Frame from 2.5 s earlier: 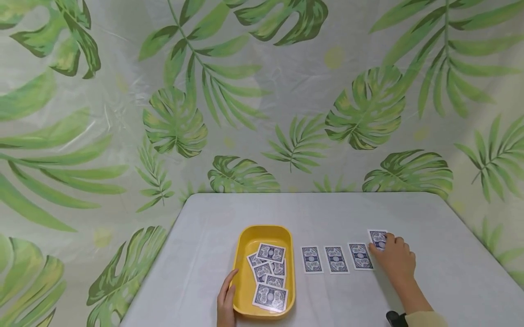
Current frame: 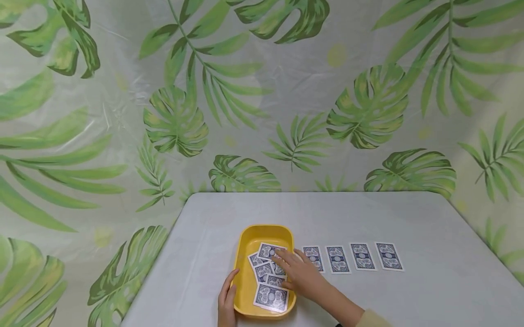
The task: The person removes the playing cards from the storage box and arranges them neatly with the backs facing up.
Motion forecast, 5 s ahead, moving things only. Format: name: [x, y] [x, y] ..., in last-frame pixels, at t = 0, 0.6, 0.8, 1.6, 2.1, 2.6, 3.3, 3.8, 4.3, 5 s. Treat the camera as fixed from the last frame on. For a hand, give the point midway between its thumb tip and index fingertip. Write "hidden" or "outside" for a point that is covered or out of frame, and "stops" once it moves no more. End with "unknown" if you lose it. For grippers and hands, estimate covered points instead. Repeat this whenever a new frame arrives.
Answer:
blue-backed playing card: [271, 298] [270, 300] [270, 300] [268, 299] [269, 297] [273, 296] [273, 296] [271, 291] [274, 271] [311, 257]
right hand: [279, 270] [269, 292] [267, 294] [269, 296] [271, 295] [272, 296] [272, 296] [267, 291] [273, 270] [309, 256]

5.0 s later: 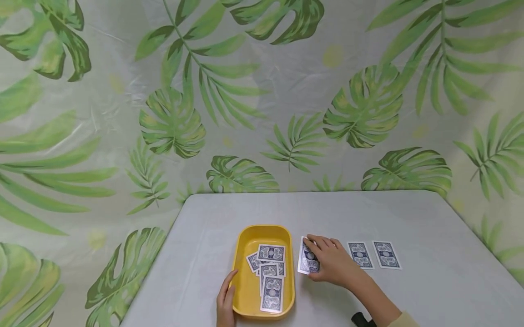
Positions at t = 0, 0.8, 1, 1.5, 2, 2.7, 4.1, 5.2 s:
blue-backed playing card: [309, 256] [390, 261] [405, 257] [412, 256] stops
right hand: [308, 255] [386, 261] [402, 260] [410, 255] [407, 257] [404, 253] [273, 277] [267, 292]

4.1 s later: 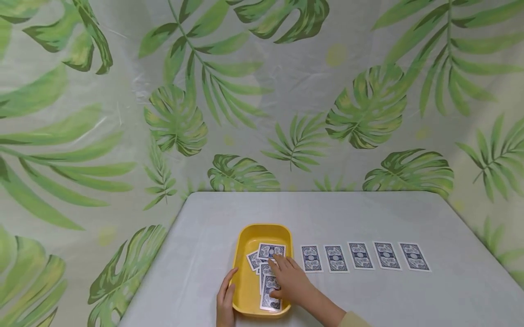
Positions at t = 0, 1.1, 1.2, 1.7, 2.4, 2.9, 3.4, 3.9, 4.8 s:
blue-backed playing card: [271, 292] [272, 292] [272, 292] [272, 293] [272, 275] [303, 267] [323, 284] [321, 297] [321, 297]
blue-backed playing card: [267, 275] [265, 284] [265, 285] [268, 286] [272, 289] stops
right hand: [272, 276] [267, 291] [266, 292] [268, 295] [268, 276] [296, 265] [317, 285] [313, 297] [311, 296]

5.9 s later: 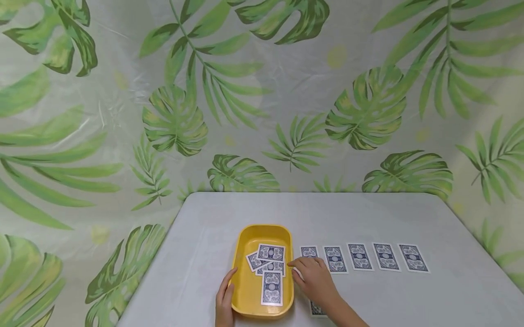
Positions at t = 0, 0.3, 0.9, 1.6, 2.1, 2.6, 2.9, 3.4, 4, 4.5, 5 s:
right hand: [293, 266] [276, 270] [265, 281] [269, 289] [267, 290] [267, 291] [267, 292] [267, 291] [266, 295] [264, 293] [260, 283]

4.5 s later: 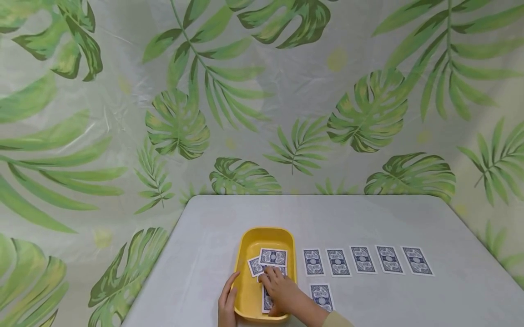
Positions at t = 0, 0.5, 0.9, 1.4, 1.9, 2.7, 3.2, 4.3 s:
blue-backed playing card: [272, 294] [268, 288] [274, 276] [305, 272] [342, 288] [350, 301] stops
right hand: [267, 296] [263, 286] [269, 277] [298, 272] [337, 288] [343, 301] [341, 297] [294, 268]

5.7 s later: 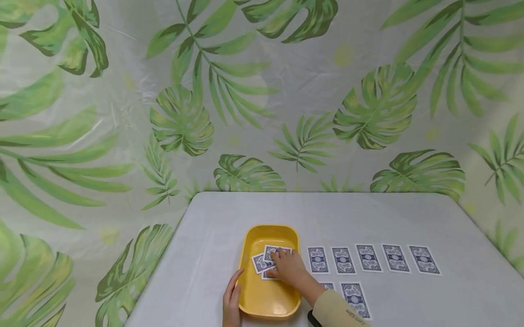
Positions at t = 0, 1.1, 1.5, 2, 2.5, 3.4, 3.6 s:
blue-backed playing card: [278, 254] [275, 263] [277, 270] [278, 274] [278, 273] [278, 278] [278, 278]
right hand: [273, 262] [278, 267] [280, 275] [278, 276] stops

